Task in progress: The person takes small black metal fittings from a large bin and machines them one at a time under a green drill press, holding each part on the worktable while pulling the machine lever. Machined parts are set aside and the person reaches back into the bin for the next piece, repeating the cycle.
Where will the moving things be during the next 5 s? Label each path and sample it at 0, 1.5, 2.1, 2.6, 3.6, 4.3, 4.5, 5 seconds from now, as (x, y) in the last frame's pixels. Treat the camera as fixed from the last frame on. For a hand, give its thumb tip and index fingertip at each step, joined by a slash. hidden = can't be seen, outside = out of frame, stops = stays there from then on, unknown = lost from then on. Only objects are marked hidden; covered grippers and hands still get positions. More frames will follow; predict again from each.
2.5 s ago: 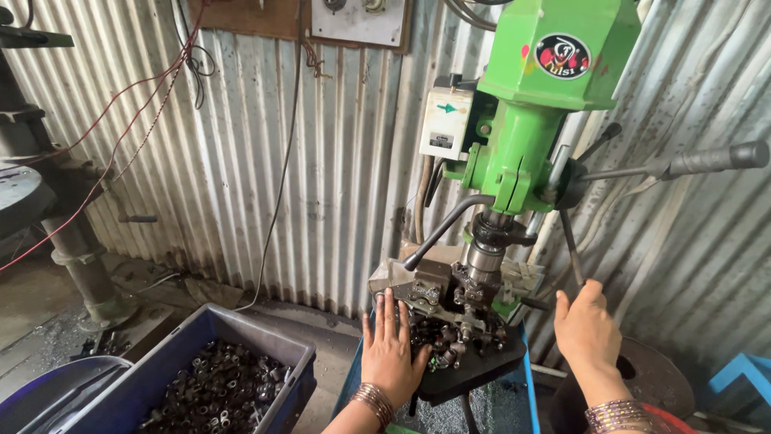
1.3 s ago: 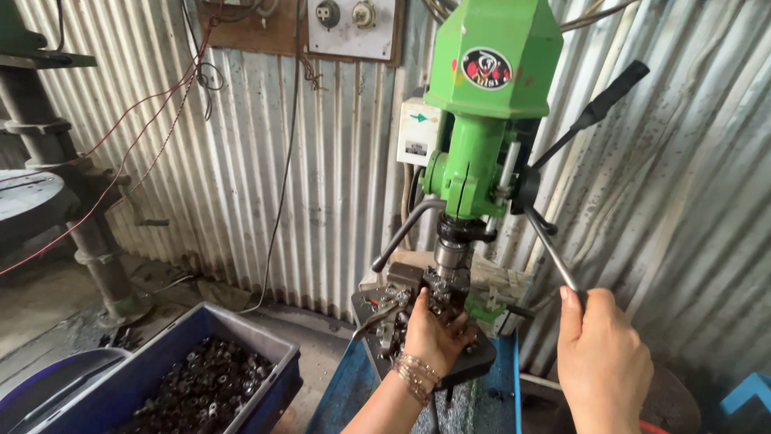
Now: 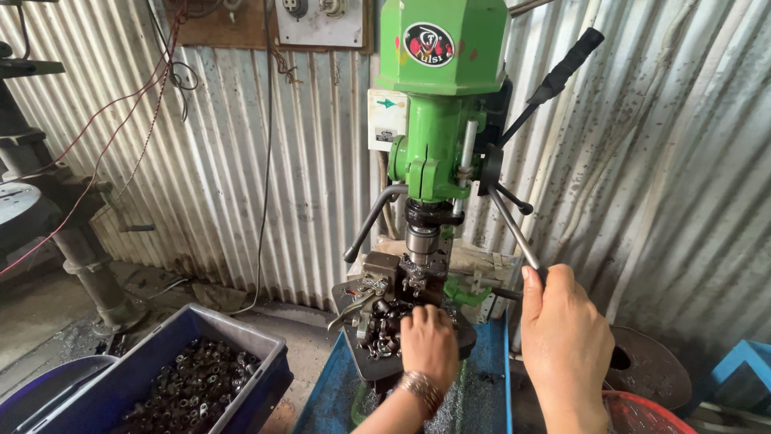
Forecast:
drill press feed lever: (512, 224) (517, 220) (518, 222) (527, 223) (506, 216) stops
metal fixture clamp lever: (354, 306) (354, 306) (354, 306) (380, 295) (373, 297) stops
left hand: (444, 336)/(436, 325) (419, 300)/(420, 300) (393, 314)/(390, 293) (362, 285)/(348, 254) (363, 326)/(339, 280) (364, 326)/(338, 284) (366, 333)/(339, 290) (366, 335)/(340, 295)
right hand: (528, 270)/(550, 294) (538, 269)/(558, 286) (541, 270)/(559, 287) (552, 274)/(574, 290) (509, 248)/(521, 260) (509, 248)/(522, 255) stops

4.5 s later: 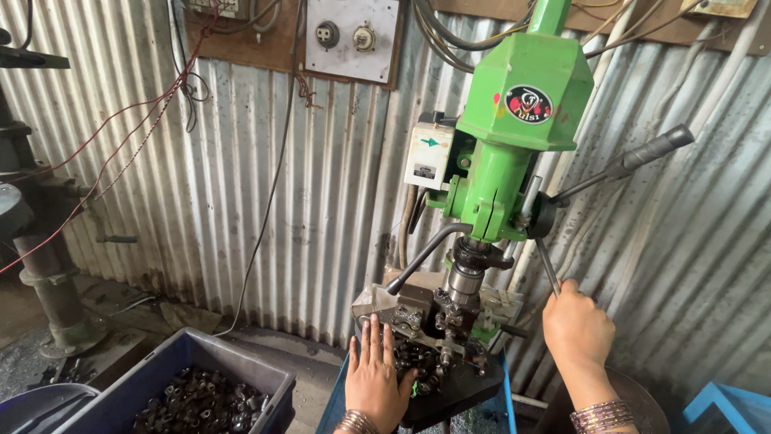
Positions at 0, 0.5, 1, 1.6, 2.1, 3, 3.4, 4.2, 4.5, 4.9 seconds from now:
right hand: (554, 291)/(565, 298) (554, 288)/(564, 297) (554, 288)/(565, 297) (555, 290)/(565, 298) (554, 291)/(565, 298) (553, 291)/(563, 297) (553, 288)/(562, 297) (553, 285)/(562, 295) (552, 284)/(561, 295) (545, 280)/(552, 278)

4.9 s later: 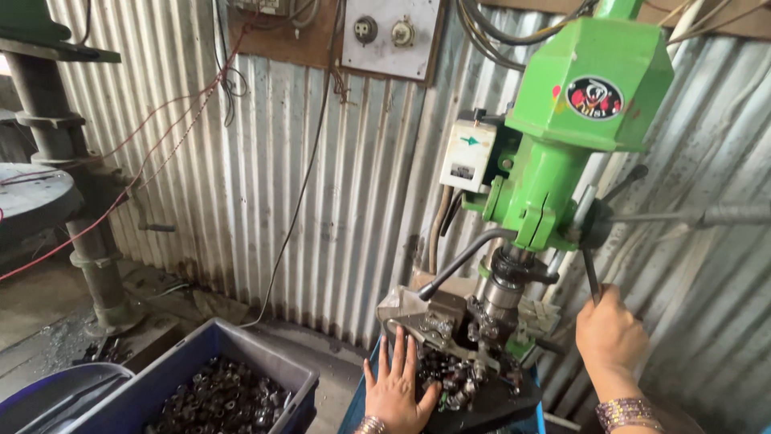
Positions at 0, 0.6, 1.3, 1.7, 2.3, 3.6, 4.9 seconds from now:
drill press feed lever: (590, 270) (602, 278) stops
metal fixture clamp lever: (436, 340) (416, 336) (422, 351) (422, 351) (422, 351) (422, 351) (442, 341)
left hand: (436, 387)/(406, 336) (408, 338)/(394, 342) (461, 335)/(476, 340) (559, 395)/(559, 389) (522, 382)/(513, 372) (480, 329)/(486, 331) (443, 354)/(416, 304)
right hand: (592, 296)/(601, 295) (610, 317)/(622, 329) (619, 321)/(623, 329) (620, 321)/(624, 329) (620, 318)/(626, 327) (620, 318)/(627, 329) (614, 312)/(622, 321)

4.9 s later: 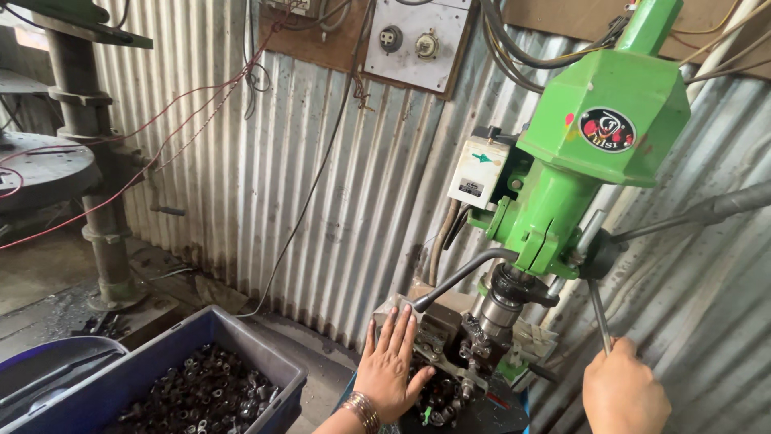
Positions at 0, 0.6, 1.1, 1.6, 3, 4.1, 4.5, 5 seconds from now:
left hand: (430, 367)/(409, 314) (425, 397)/(400, 340) stops

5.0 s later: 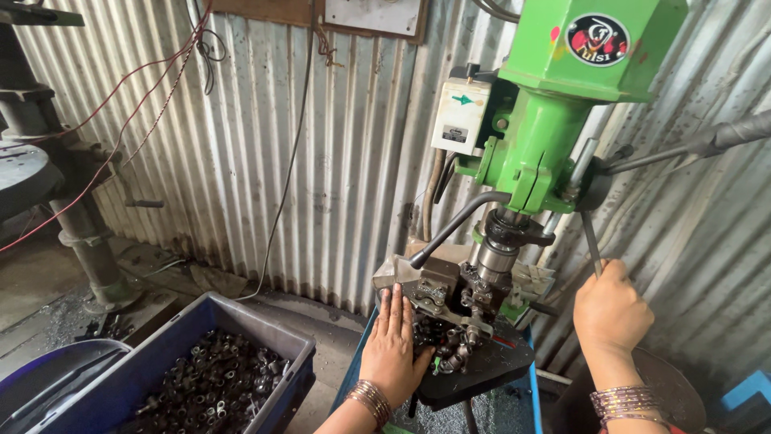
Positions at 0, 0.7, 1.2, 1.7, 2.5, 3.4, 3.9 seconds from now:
metal fixture clamp lever: (436, 309) (436, 309) (414, 313) stops
left hand: (432, 349)/(401, 297) (433, 348)/(403, 294) (416, 318)/(400, 319) (480, 291)/(474, 297) (592, 405)/(575, 379) (474, 384)/(470, 345) (480, 385)/(483, 360)
right hand: (600, 266)/(605, 277) (590, 261)/(599, 257) (608, 275)/(616, 285) (613, 282)/(621, 290) stops

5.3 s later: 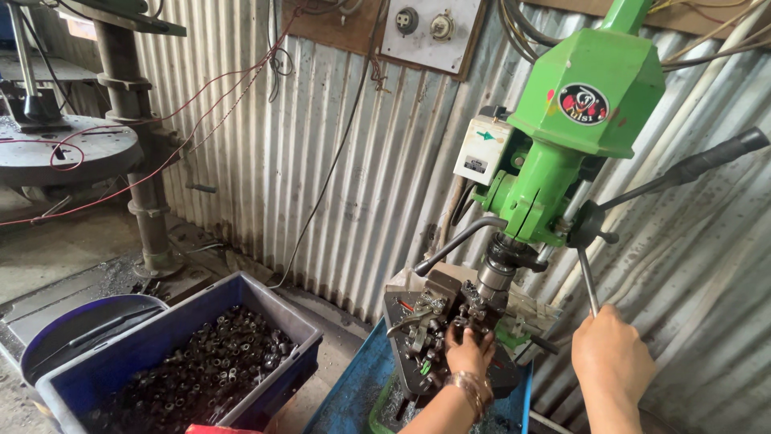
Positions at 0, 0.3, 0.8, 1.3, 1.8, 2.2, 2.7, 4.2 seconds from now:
metal fixture clamp lever: (410, 318) (410, 318) (410, 318) (439, 322) (433, 317) stops
left hand: (467, 325)/(452, 320) (488, 335)/(456, 322) (494, 341)/(472, 318) (436, 306)/(418, 269) (425, 328)/(407, 281) (418, 340)/(403, 293) (419, 346)/(399, 296) (413, 343)/(398, 297)

